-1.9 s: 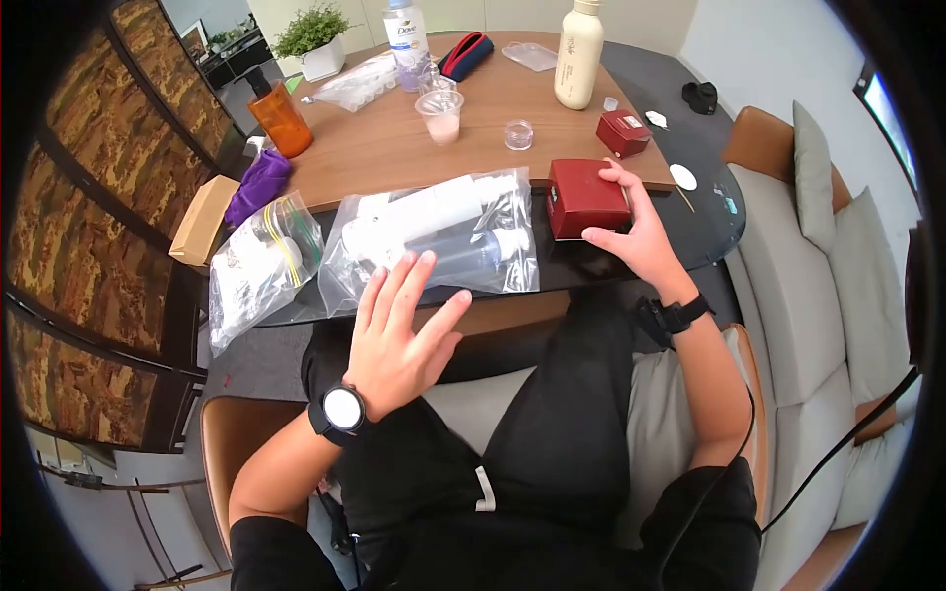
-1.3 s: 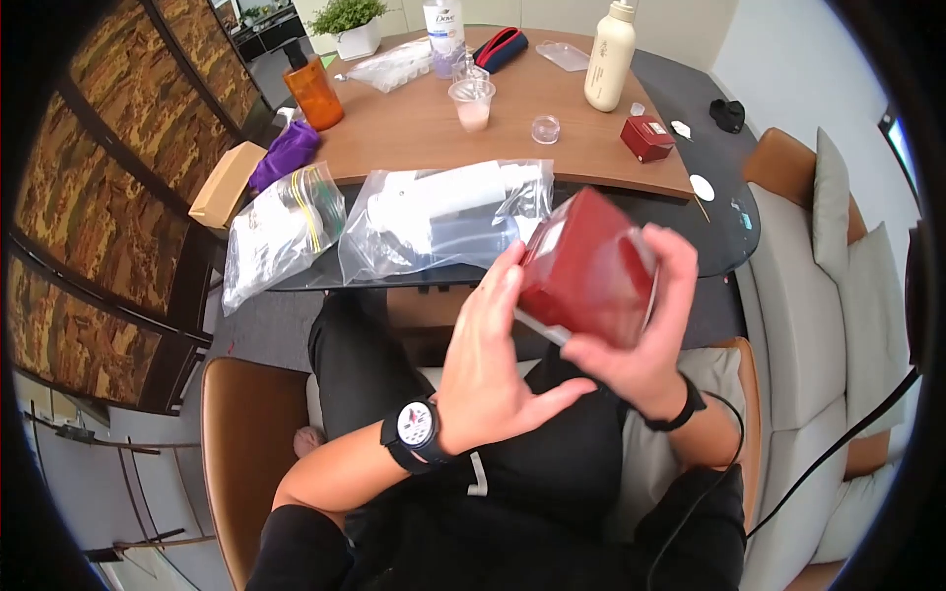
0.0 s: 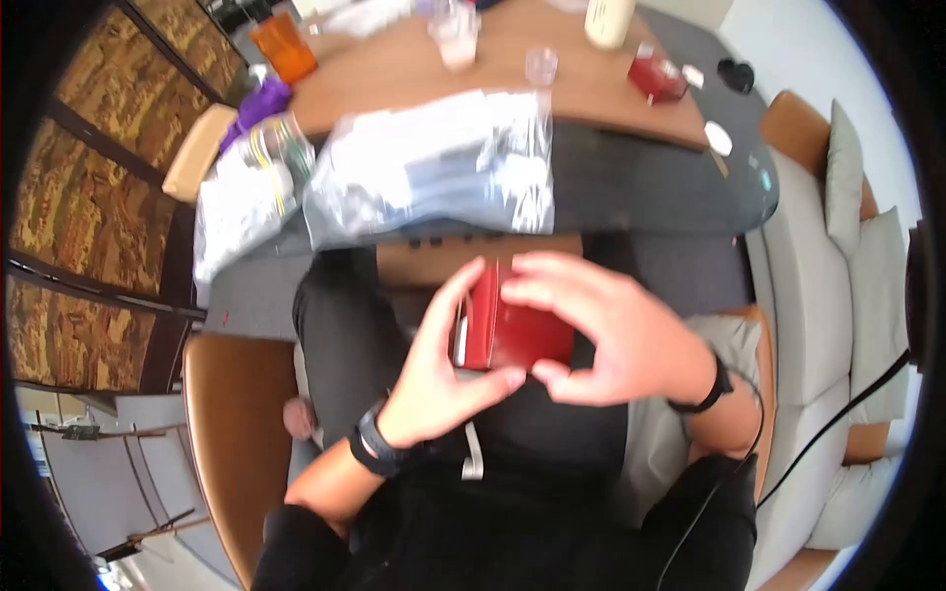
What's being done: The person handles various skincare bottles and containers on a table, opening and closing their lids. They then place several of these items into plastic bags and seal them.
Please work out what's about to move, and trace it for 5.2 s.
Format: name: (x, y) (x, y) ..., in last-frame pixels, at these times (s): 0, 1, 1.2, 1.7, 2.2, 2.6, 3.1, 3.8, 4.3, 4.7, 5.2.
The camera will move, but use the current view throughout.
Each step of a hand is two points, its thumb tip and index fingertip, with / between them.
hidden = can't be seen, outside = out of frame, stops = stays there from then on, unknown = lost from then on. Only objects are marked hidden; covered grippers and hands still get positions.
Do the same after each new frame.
large red box: (511, 318) (493, 315) (494, 319) (510, 340) (500, 327) (502, 334) (492, 330) (495, 318) (500, 313) (527, 338) (500, 333)
left hand: (519, 379)/(477, 265) (518, 377)/(454, 264) (515, 370)/(455, 263) (509, 386)/(472, 279) (497, 395)/(448, 269) (498, 407)/(451, 274) (495, 402)/(434, 267) (490, 390)/(424, 250) (495, 368)/(455, 248) (503, 380)/(517, 291) (475, 385)/(488, 303)
right hand: (542, 371)/(515, 292) (541, 361)/(505, 271) (552, 353)/(512, 258) (589, 315)/(533, 241) (547, 322)/(523, 288) (539, 362)/(512, 271) (529, 391)/(496, 308) (562, 355)/(562, 305) (549, 354)/(529, 312) (549, 369)/(516, 336) (498, 379)/(456, 304)

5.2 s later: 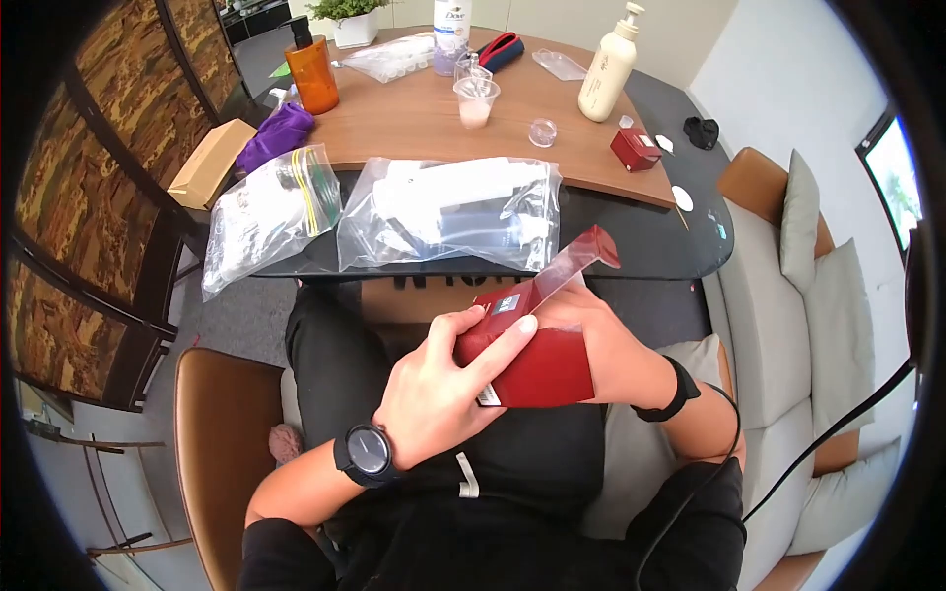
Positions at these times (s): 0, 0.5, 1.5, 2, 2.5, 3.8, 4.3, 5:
large red box: (526, 347) (424, 273) (378, 254) (407, 262) (411, 303) (406, 303) (626, 192) (627, 216)
white jar with blue lid: hidden (594, 140) (576, 134) stops
left hand: (497, 395)/(526, 320) (411, 344)/(357, 217) (367, 337)/(298, 193) (385, 356)/(328, 210) (391, 364)/(362, 271) (384, 350)/(356, 258) (380, 336)/(371, 251) (373, 327)/(372, 287)
right hand: (525, 384)/(500, 321) (595, 169)/(593, 91) (449, 156)/(441, 122) (433, 334)/(442, 160) (429, 331)/(417, 268) (425, 359)/(378, 285) (620, 239)/(638, 187) (628, 151)/(639, 125)

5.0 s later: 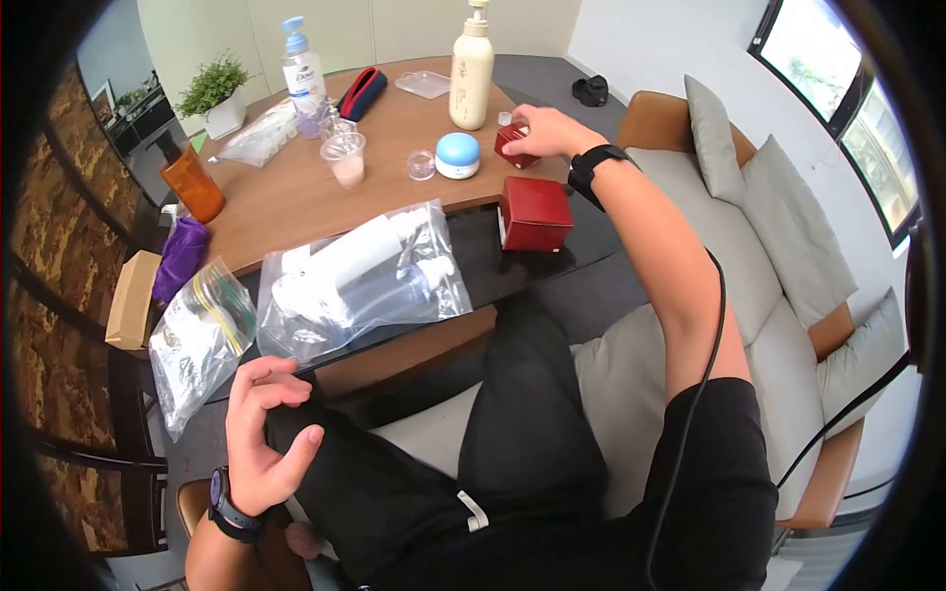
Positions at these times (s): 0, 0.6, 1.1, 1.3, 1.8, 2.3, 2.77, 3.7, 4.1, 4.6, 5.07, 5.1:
small red box: (516, 143) (310, 303) (265, 392) (276, 390) (270, 237) (294, 215) (278, 212) (244, 244) (247, 246) (247, 244) (204, 241) (206, 240)
small bottle with gold cap: hidden hidden hidden hidden hidden hidden hidden hidden (228, 227) (240, 211) (340, 142) (350, 151)
left hand: (316, 432)/(299, 398) (322, 437)/(249, 353) (301, 425)/(234, 345) (306, 423)/(252, 348) (297, 258)/(261, 185) (318, 241)/(282, 166) (315, 245)/(252, 174) (277, 255)/(217, 219) (287, 254)/(219, 219) (281, 257)/(214, 215) (234, 261)/(158, 251) (236, 261)/(160, 250)
right hand: (511, 150)/(516, 118) (331, 346)/(282, 241) (281, 406)/(236, 347) (296, 404)/(228, 335) (292, 225)/(234, 167) (294, 195)/(259, 154) (333, 119)/(281, 94) (278, 204)/(255, 214) (276, 214)/(224, 203) (267, 206)/(250, 193) (369, 135)/(367, 117) (373, 142)/(369, 124)

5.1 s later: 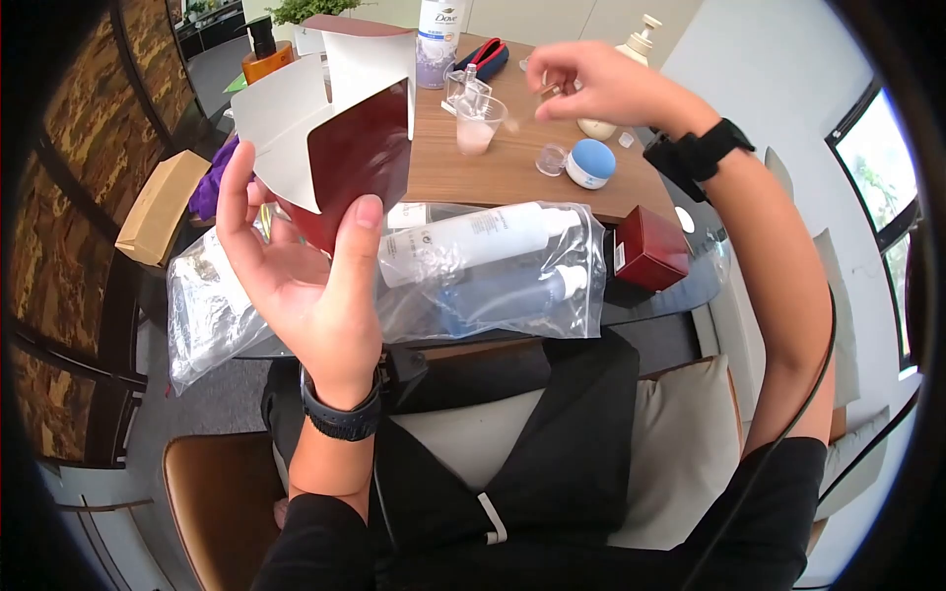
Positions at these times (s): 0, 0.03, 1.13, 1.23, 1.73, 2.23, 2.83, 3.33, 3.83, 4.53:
small red box: (337, 155) (341, 155) (432, 203) (433, 209) (417, 239) (449, 174) (642, 166) stops
small bottle with gold cap: (529, 106) (533, 122) hidden hidden hidden hidden (526, 155) stops
translucent blue bottle with white pump: (506, 297) (506, 297) (506, 297) (506, 297) (506, 297) (506, 297) (506, 297) (506, 297) (520, 304) (626, 239)
left hand: (379, 201)/(244, 146) (382, 203)/(248, 145) (468, 256)/(379, 178) (476, 260)/(382, 176) (474, 263)/(339, 153) (481, 270)/(334, 148) (463, 281)/(387, 182) (483, 325)/(483, 234) (463, 332)/(483, 218) (461, 320)/(470, 214)
right hand: (544, 112)/(548, 91) (543, 121)/(544, 100) (454, 203)/(398, 74) (451, 194)/(398, 132) (425, 296)/(354, 208) (459, 193)/(417, 121) (631, 172)/(649, 157) (611, 251)/(620, 250) (576, 313)/(559, 271) (664, 219)/(650, 186)

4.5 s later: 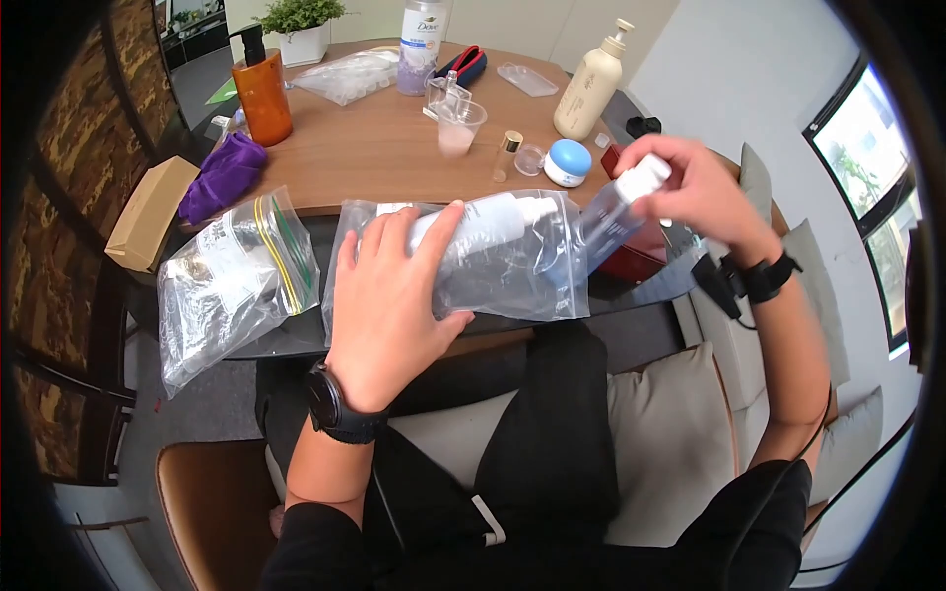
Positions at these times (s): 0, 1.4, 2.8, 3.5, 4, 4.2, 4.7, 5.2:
translucent blue bottle with white pump: (603, 225) (532, 95) stops
white spray bottle: (476, 225) (476, 225) (573, 50) (490, 75) stops
small clear spray bottle: hidden hidden (453, 259) (453, 259) (453, 259) (453, 259) (456, 273) (499, 250)
clear plastic zip bag: (461, 259) (463, 255) (465, 247) (432, 244) (433, 248) (462, 248) (474, 258) (459, 255)
left hand: (450, 311)/(456, 207) (448, 296)/(449, 207) (456, 302)/(450, 219) (451, 301)/(446, 222) (453, 298)/(441, 224) (451, 300)/(442, 220) (453, 310)/(448, 225) (448, 306)/(437, 221)
right hand: (639, 205)/(624, 176) (570, 182)/(570, 174) outside (502, 30)/(502, 9) (578, 150)/(577, 150) (559, 262)/(541, 245) (487, 286)/(472, 252) (538, 247)/(534, 227)

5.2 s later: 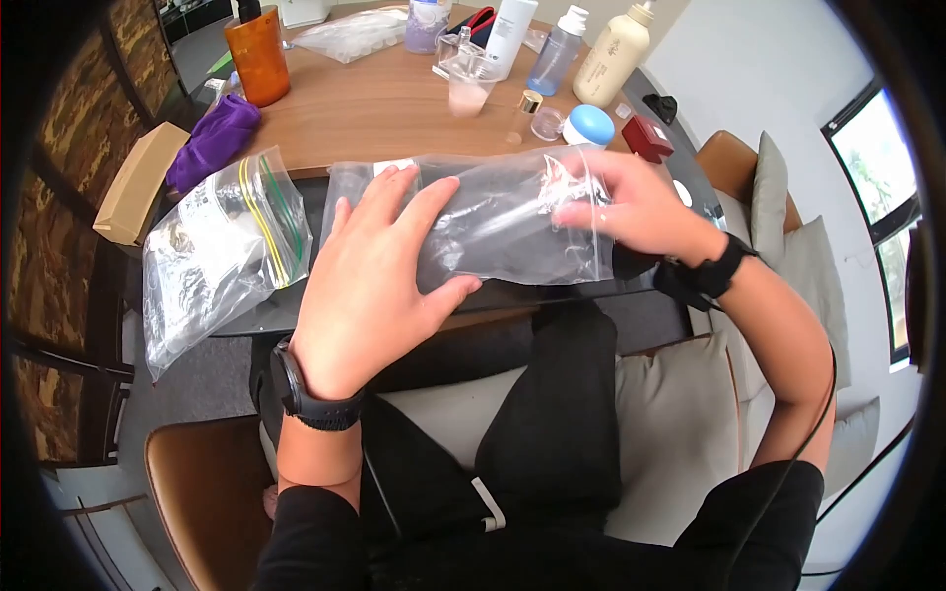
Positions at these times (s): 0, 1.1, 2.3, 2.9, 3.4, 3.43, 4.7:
small clear spray bottle: (517, 219) (387, 43) stops
glass perfume bottle with black cap: hidden hidden (412, 199) (510, 234) (627, 39) (609, 23) (324, 77)
clear plastic zip bag: (473, 222) (446, 216) (469, 228) (464, 234) (464, 234) (465, 234) (487, 236)
left hand: (455, 281)/(445, 183) (454, 280)/(443, 189) (389, 227)/(407, 158) (405, 228)/(411, 176) (434, 240)/(413, 186) (437, 242)/(415, 186) (452, 253)/(427, 190)
right hand: (559, 218)/(555, 195) (380, 20)/(409, 15) (454, 258)/(436, 166) (536, 246)/(524, 199) (654, 28)/(624, 14) (635, 11)/outside (646, 217)/(640, 197)

